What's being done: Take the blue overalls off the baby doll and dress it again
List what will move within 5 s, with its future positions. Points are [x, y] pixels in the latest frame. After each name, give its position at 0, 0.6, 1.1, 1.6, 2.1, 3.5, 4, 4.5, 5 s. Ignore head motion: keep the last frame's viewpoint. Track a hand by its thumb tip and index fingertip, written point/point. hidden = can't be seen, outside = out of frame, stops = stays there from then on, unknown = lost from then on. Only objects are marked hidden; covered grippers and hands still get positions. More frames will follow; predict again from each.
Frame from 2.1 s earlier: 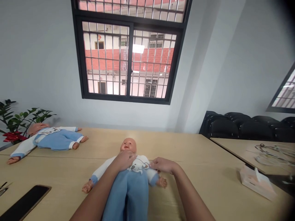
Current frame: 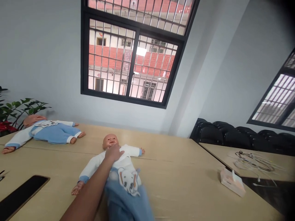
baby doll in white top: [116, 163] [120, 164] [124, 165] stops
blue doll overalls: hidden hidden hidden [186, 217] [143, 162] [134, 206] [139, 206] [142, 211] outside
left hand: [123, 151]/[121, 150] [128, 152]/[126, 150] [157, 170]/[158, 166] [135, 181]/[140, 179] [117, 163]/[120, 154] [128, 207]/[128, 192] [127, 207]/[130, 193] [128, 215]/[132, 202] outside

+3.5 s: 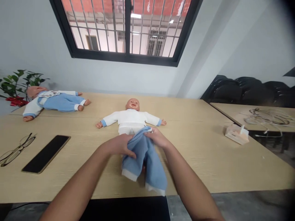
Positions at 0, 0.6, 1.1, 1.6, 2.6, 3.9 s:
blue doll overalls: [144, 153] [148, 153] [151, 157] [155, 169] [148, 162] [139, 164]
left hand: [138, 154]/[138, 144] [138, 154]/[139, 145] [138, 159]/[142, 151] [144, 178]/[143, 172] [130, 147]/[137, 141] [130, 141]/[136, 135]
right hand: [143, 132]/[141, 132] [144, 140]/[138, 136] [145, 149]/[139, 146] [126, 142]/[137, 146] [138, 134]/[138, 133] unknown

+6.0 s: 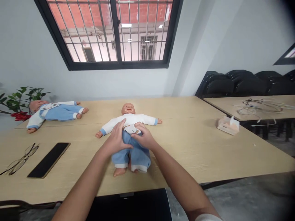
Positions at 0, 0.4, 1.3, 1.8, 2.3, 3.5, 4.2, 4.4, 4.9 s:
blue doll overalls: [132, 149] [133, 147] [132, 147] [133, 147] [133, 146] [136, 154] [134, 144] [135, 143] [136, 141]
left hand: [131, 144]/[127, 125] [129, 132]/[131, 128] [131, 137]/[132, 130] [133, 139]/[136, 133] [135, 148]/[138, 139] [133, 151]/[140, 146] [123, 137]/[129, 138] [129, 138]/[132, 136] [131, 140]/[133, 135]
right hand: [131, 134]/[133, 131] [135, 137]/[135, 137] [134, 142]/[131, 136] [136, 141]/[133, 135] [138, 135]/[137, 132] unknown

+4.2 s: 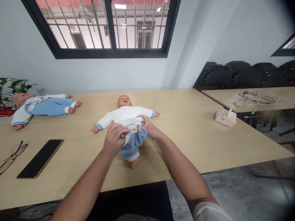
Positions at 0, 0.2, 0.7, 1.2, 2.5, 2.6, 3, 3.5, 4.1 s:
baby doll in white top: [127, 121] [127, 121] [127, 120] [127, 120] [127, 123] [127, 123] [127, 124] [128, 128] [130, 131]
blue doll overalls: [134, 139] [135, 138] [136, 136] [138, 133] [134, 135] [134, 135] [134, 133] [136, 132] [133, 137]
left hand: [122, 132]/[128, 133] [128, 133]/[131, 131] [131, 135]/[133, 129] [130, 136]/[130, 126] unknown
right hand: [135, 128]/[137, 118] [135, 127]/[138, 118] [135, 123]/[137, 119] [145, 118]/[139, 119] [143, 154]/[143, 147] [140, 161]/[142, 151] [143, 153]/[145, 143] [157, 168]/[160, 167] [130, 185]/[134, 180]

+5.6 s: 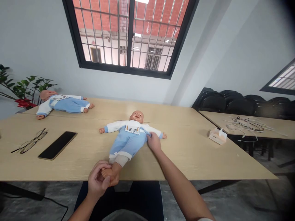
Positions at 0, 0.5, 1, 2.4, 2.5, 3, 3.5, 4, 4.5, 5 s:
blue doll overalls: [129, 141] [133, 142] [136, 141] [135, 141] [135, 141] [132, 140] [133, 136] [133, 140] [131, 144] [131, 143]
left hand: [110, 172]/[109, 167] [152, 190]/[148, 178] [127, 127]/[125, 127] [122, 128]/[121, 127] [120, 127]/[120, 127] [121, 127]/[119, 127] [120, 125]/[119, 125] [120, 122]/[119, 121] stops
right hand: [148, 135]/[148, 135] [141, 145]/[147, 135] [136, 132]/[136, 123] [131, 126]/[130, 124] [130, 126]/[131, 125] [118, 123]/[112, 120] [133, 115]/[127, 114] [130, 121]/[125, 122] [119, 123]/[120, 124] [121, 120]/[121, 122]

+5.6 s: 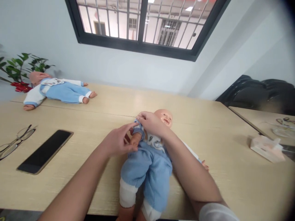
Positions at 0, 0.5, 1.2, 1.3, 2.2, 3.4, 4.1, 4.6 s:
baby doll in white top: [152, 146] [152, 145] [157, 144] [157, 144] [152, 146] [160, 148] stops
blue doll overalls: [149, 163] [150, 160] [154, 159] [153, 159] [150, 159] [160, 163] [155, 161] [156, 160]
left hand: [137, 145]/[138, 125] [131, 141]/[139, 132] [115, 124]/[122, 119] [115, 123]/[122, 119] [116, 125]/[115, 128] [167, 131]/[169, 131] [159, 126]/[162, 125] [163, 129]/[166, 129]
right hand: [137, 117]/[138, 121] [138, 120]/[147, 126] [159, 115]/[160, 118] unknown

